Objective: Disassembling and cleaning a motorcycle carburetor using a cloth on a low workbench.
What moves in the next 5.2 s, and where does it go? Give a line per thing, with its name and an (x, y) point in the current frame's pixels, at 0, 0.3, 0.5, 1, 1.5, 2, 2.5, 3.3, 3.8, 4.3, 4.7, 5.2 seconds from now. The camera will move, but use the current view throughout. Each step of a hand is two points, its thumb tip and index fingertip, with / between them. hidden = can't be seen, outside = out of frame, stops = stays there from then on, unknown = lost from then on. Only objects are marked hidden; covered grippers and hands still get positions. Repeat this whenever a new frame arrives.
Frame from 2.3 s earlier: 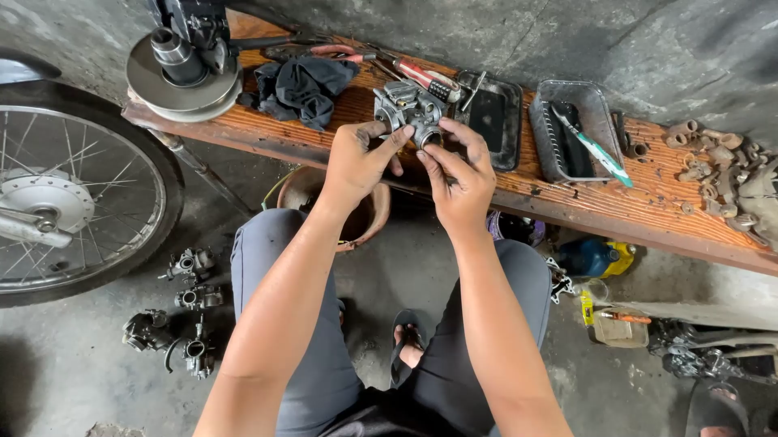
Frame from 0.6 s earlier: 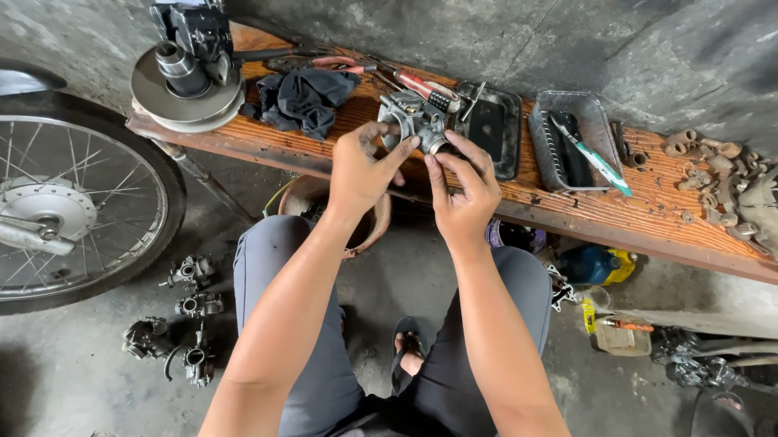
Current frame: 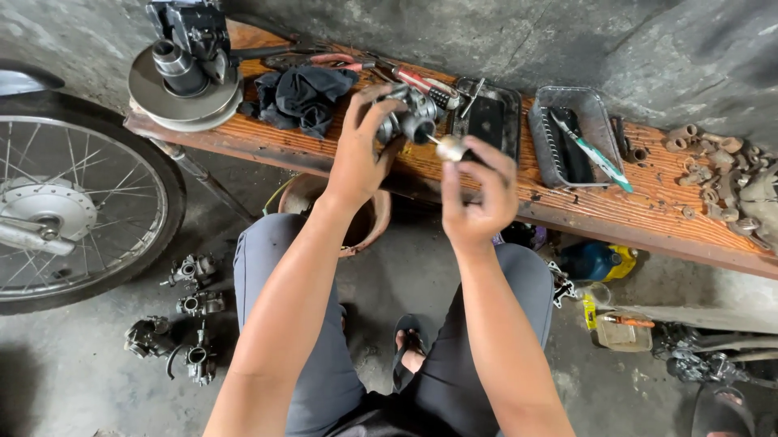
silver metal carburetor body: (401, 119) (395, 107) (399, 111) (403, 111) (403, 108) (395, 106) (400, 114) (408, 118) (412, 121) (410, 120) (412, 122) (418, 118)
brass throttle slide with needle: (451, 148) (507, 142) (506, 138) (500, 141) (485, 141) (486, 137) (479, 149) (450, 151) (448, 150) (443, 147) hidden hidden
left hand: (406, 133)/(408, 106) (400, 123)/(380, 96) (403, 126)/(385, 100) (409, 129)/(392, 109) (406, 145)/(392, 119) (401, 130)/(372, 93) (405, 129)/(390, 103) (416, 135)/(416, 118) (421, 141)/(407, 120) (415, 137)/(401, 116) (413, 141)/(407, 116) (426, 148)/(397, 139)
right hand: (447, 161)/(457, 168) (522, 148)/(519, 151) (520, 143)/(518, 147) (513, 145)/(515, 149) (505, 146)/(501, 132) (482, 156)/(497, 124) (471, 161)/(495, 141) (443, 162)/(468, 142) (433, 160)/(456, 155) (435, 156)/(433, 155) (431, 156)/(438, 156) (441, 151)/(446, 150)

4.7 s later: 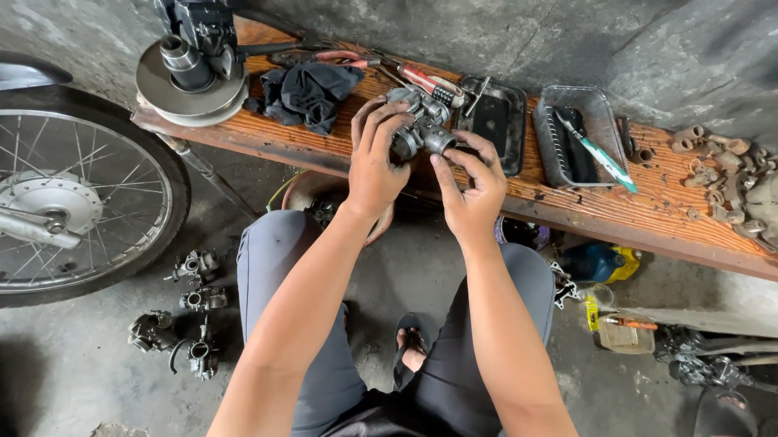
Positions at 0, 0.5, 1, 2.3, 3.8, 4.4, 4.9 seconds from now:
brass throttle slide with needle: hidden hidden hidden (450, 140) (498, 147) (487, 150) (461, 170)
left hand: (417, 141)/(412, 115) (430, 147)/(401, 138) (418, 141)/(420, 147) (418, 144)/(388, 137) (418, 149)/(406, 115) (418, 142)/(398, 112) (419, 139)/(395, 122)
right hand: (435, 156)/(442, 155) (445, 151)/(451, 150) (433, 150)/(444, 148) (452, 152)/(458, 153) (487, 158)/(518, 138) (474, 159)/(503, 141) (453, 178)/(461, 145)

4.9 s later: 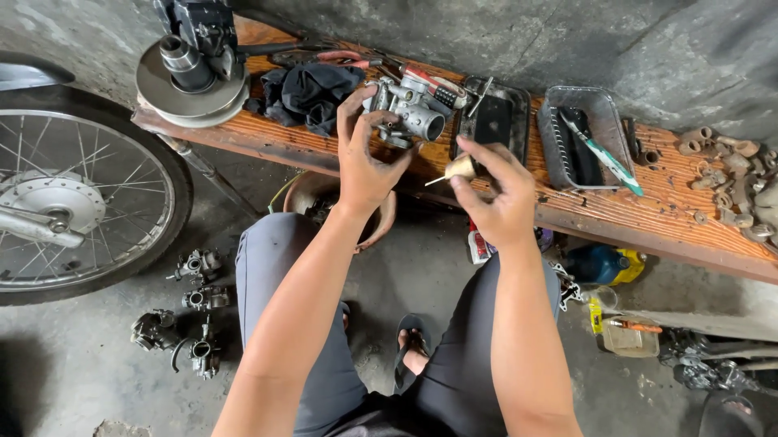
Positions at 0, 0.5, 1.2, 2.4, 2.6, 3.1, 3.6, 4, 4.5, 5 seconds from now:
silver metal carburetor body: (407, 112) (410, 117) (415, 117) (256, 77) (230, 83) (188, 118) (173, 111) (183, 104) (196, 104) (217, 102)
brass throttle slide with needle: (461, 169) (431, 195) (439, 191) (416, 132) (408, 128) (382, 120) stops
dark grey cleaning cloth: (310, 95) (310, 95) (310, 95) (310, 95) (310, 95) (288, 86) (311, 48) (295, 64) (289, 71) (280, 67)
left hand: (419, 137)/(395, 121) (421, 144)/(403, 135) (423, 149)/(407, 132) (289, 110)/(239, 91) (262, 117)/(195, 93) (234, 141)/(146, 95) (222, 130)/(129, 88) (234, 127)/(137, 89) (241, 126)/(156, 82) (258, 128)/(179, 81)
right hand: (453, 178)/(460, 144) (421, 208)/(426, 161) (424, 204)/(438, 153) (398, 136)/(411, 124) (390, 122)/(406, 97) (312, 106)/(315, 93) (335, 67)/(327, 55) (269, 117)/(268, 109) (316, 33)/(317, 33) (306, 69)/(281, 23)

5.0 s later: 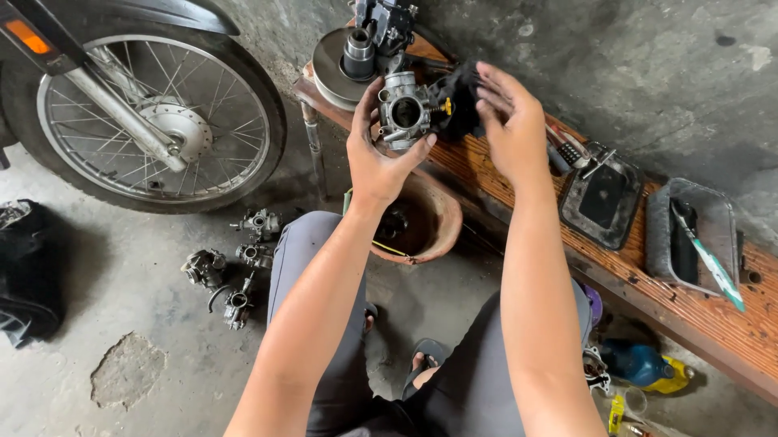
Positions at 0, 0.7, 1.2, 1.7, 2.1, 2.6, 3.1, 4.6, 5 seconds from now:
silver metal carburetor body: (405, 110) (435, 127) (459, 113) (462, 106) (463, 110) (467, 113) stops
dark grey cleaning cloth: (459, 100) (497, 89) (557, 105) (511, 124) (506, 132) (507, 135) (506, 134) (512, 144) (508, 142)
left hand: (428, 142)/(382, 83) (456, 162)/(413, 87) (482, 141)/(439, 81) (482, 136)/(441, 75) (478, 140)/(442, 78) (477, 144)/(447, 80) (473, 145)/(446, 81) (475, 146)/(446, 82) (476, 144)/(446, 90)
right hand: (480, 109)/(481, 66) (533, 84)/(546, 66) (597, 89)/(611, 83) (483, 140)/(491, 122) (496, 134)/(500, 115) (484, 149)/(492, 126) (495, 137)/(504, 127) (521, 150)/(509, 126) (490, 137)/(496, 131)

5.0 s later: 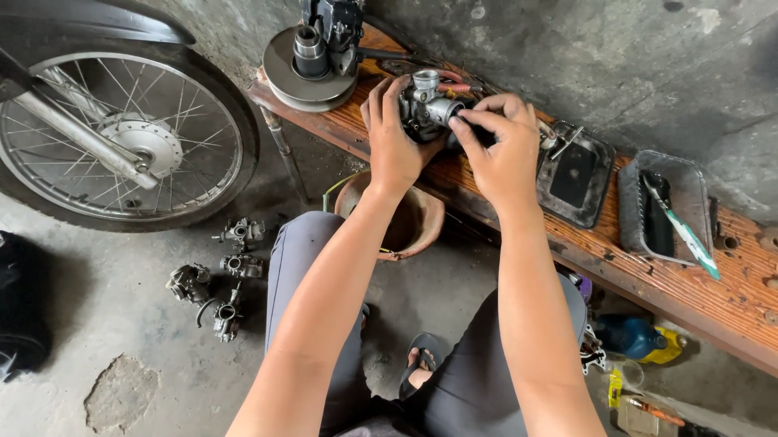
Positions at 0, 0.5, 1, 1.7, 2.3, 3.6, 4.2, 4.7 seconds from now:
silver metal carburetor body: (428, 106) (430, 108) (438, 106) (444, 103) (440, 101) (474, 108) (492, 117) (482, 132)
brass throttle slide with needle: (501, 158) (501, 158) (501, 158) (501, 158) (501, 158) (511, 149) (567, 159) (555, 168)
dark grey cleaning cloth: (472, 127) (466, 120) (491, 117) (486, 122) (512, 107) (519, 64) stops
left hand: (444, 132)/(406, 79) (440, 136)/(412, 79) (442, 144)/(425, 91) (454, 107)/(437, 77) (449, 103)/(429, 106) (456, 118)/(430, 128) (479, 128)/(462, 94) (491, 137)/(478, 116)
right hand: (453, 124)/(459, 117) (448, 140)/(454, 137) (471, 138)/(468, 139) (485, 136)/(471, 135) (519, 121)/(490, 111) (496, 160)/(514, 137) (572, 170)/(574, 139) (543, 188)/(561, 160)

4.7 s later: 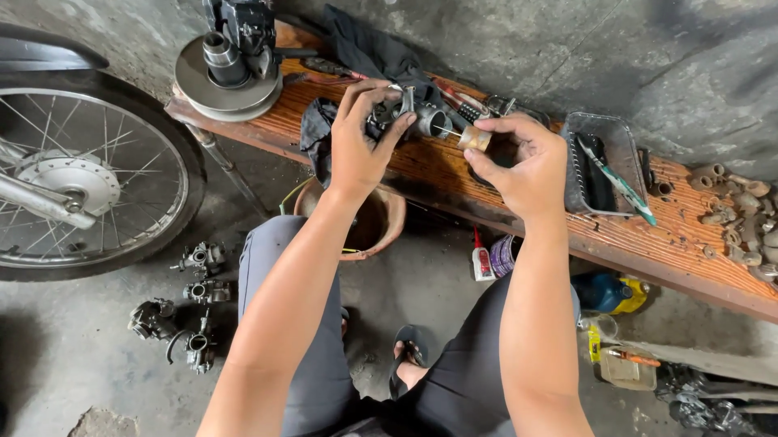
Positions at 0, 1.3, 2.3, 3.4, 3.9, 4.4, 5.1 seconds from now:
silver metal carburetor body: (401, 114) (413, 129) (418, 138) (416, 133) stops
brass throttle slide with needle: (475, 138) (454, 144) (457, 146) hidden hidden hidden hidden
left hand: (411, 118)/(394, 99) (409, 156)/(414, 106) (423, 153)/(414, 113) (421, 151)/(388, 132) (426, 147)/(420, 120) (419, 148)/(415, 137) (422, 152)/(414, 138)
right hand: (471, 159)/(481, 129) (449, 159)/(462, 136) (453, 156)/(453, 155) (445, 155)/(451, 152) (447, 153)/(448, 151) (445, 156)/(448, 145) (441, 157)/(447, 146)

